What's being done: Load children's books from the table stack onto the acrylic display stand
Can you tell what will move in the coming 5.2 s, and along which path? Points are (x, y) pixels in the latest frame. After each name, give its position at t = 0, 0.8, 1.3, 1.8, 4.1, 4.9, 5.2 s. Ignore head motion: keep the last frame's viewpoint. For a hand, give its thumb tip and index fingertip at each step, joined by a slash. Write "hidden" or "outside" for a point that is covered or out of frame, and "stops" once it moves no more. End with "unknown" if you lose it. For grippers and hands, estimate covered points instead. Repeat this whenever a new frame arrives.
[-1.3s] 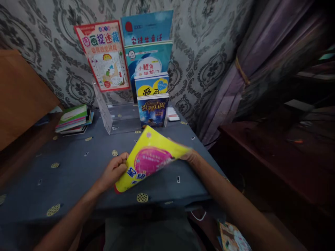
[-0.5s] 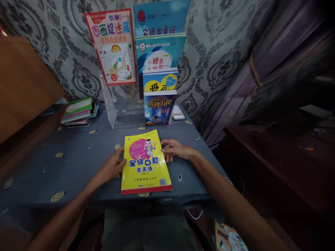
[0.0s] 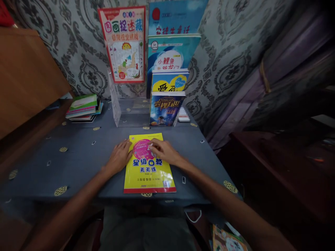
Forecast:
yellow math workbook: (148, 161) (148, 161) (148, 161) (148, 161) (148, 161) (137, 155) (136, 153)
left hand: (132, 150)/(133, 145) (132, 150)/(133, 145) (133, 150)/(133, 144) (133, 150)/(134, 144) (139, 167)/(144, 156) (130, 154)/(135, 149) (138, 146)/(139, 146)
right hand: (148, 147)/(147, 148) (127, 147)/(127, 140) (136, 148)/(135, 139) (160, 141)/(155, 136) (117, 190)/(121, 166) (146, 175)/(144, 161) (153, 151)/(149, 146)

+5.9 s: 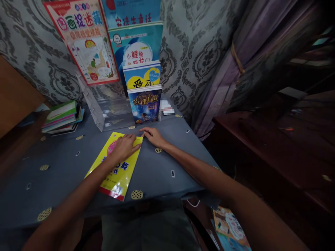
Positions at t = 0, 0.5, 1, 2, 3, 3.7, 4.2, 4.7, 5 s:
yellow math workbook: (116, 162) (115, 162) (114, 163) (114, 163) (114, 163) (109, 159) (106, 155) stops
left hand: (139, 144)/(136, 141) (142, 143)/(139, 143) (140, 142)/(138, 144) (140, 142)/(137, 144) (139, 143)/(138, 144) (122, 152)/(125, 143) (121, 175)/(125, 157) (117, 180)/(122, 170) (115, 178)/(121, 170)
right hand: (144, 133)/(137, 131) (147, 132)/(142, 130) (146, 132)/(141, 130) (144, 133)/(140, 130) (143, 137)/(138, 135) (128, 142)/(125, 136) (126, 139)/(123, 135) (126, 144)/(122, 141) (126, 158)/(119, 153)

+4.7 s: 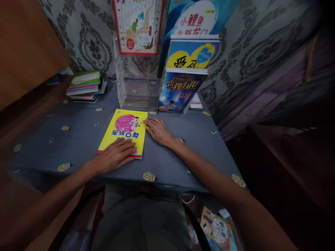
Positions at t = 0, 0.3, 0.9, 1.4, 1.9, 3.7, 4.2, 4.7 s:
yellow math workbook: (125, 132) (125, 132) (125, 132) (125, 132) (125, 132) (127, 134) (139, 135) (140, 136)
left hand: (133, 158)/(138, 151) (132, 156)/(138, 150) (130, 156)/(137, 150) (124, 142)/(128, 134) (119, 128)/(120, 121) (115, 121)/(115, 118) (124, 128)/(124, 122) (125, 120)/(127, 120)
right hand: (146, 127)/(142, 123) (146, 140)/(139, 134) (139, 160)/(134, 160) (129, 153)/(128, 151) (133, 123)/(139, 114) (129, 144)/(133, 130) (141, 135)/(143, 126) (127, 123)/(124, 118)

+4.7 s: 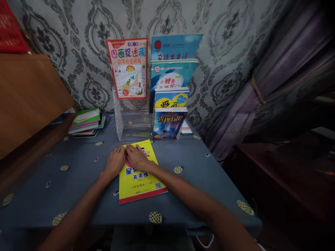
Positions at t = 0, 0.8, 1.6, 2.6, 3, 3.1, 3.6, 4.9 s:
left hand: (124, 153)/(126, 152) (124, 153)/(125, 152) (124, 153)/(125, 153) (120, 152)/(121, 146) (123, 154)/(126, 152) (123, 154)/(126, 152) (124, 151)/(124, 151) (133, 158)/(131, 149)
right hand: (126, 155)/(123, 150) (138, 151)/(140, 143) (149, 154)/(144, 149) (149, 171)/(146, 162) (150, 170)/(147, 160) (150, 169)/(148, 158) (152, 154)/(154, 147) (156, 151)/(155, 155)

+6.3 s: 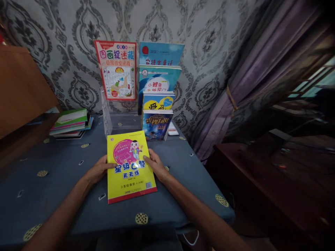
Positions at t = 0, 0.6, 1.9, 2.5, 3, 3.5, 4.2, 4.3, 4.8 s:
yellow math workbook: (129, 165) (128, 167) (129, 167) (128, 168) (127, 168) (127, 158) (124, 158) (124, 159) (117, 141)
left hand: (120, 165)/(121, 159) (119, 164)/(120, 158) (118, 162)/(123, 157) (118, 162)/(119, 159) (117, 163)/(121, 155) (115, 155)/(117, 151) (107, 161)/(111, 160) (107, 162)/(110, 162) (99, 146)/(103, 145)
right hand: (141, 156)/(142, 154) (142, 161)/(139, 157) (141, 160)/(138, 157) (142, 160)/(138, 158) (142, 159)/(138, 158) (143, 152)/(138, 150) (144, 154)/(138, 153) (145, 152)/(140, 152) (141, 133)/(138, 136)

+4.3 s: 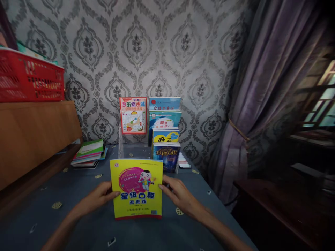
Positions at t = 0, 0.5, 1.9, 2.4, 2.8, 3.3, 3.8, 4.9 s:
yellow math workbook: (137, 191) (133, 172) (130, 105) (131, 110) (134, 112) (134, 114) stops
left hand: (121, 194)/(124, 194) (117, 176)/(120, 175) (117, 111)/(117, 110) (120, 115)/(121, 115) (121, 115)/(122, 116) (122, 116)/(123, 116) (123, 118)/(122, 119) (123, 111)/(127, 117)
right hand: (157, 185)/(152, 185) (153, 166)/(150, 168) unknown

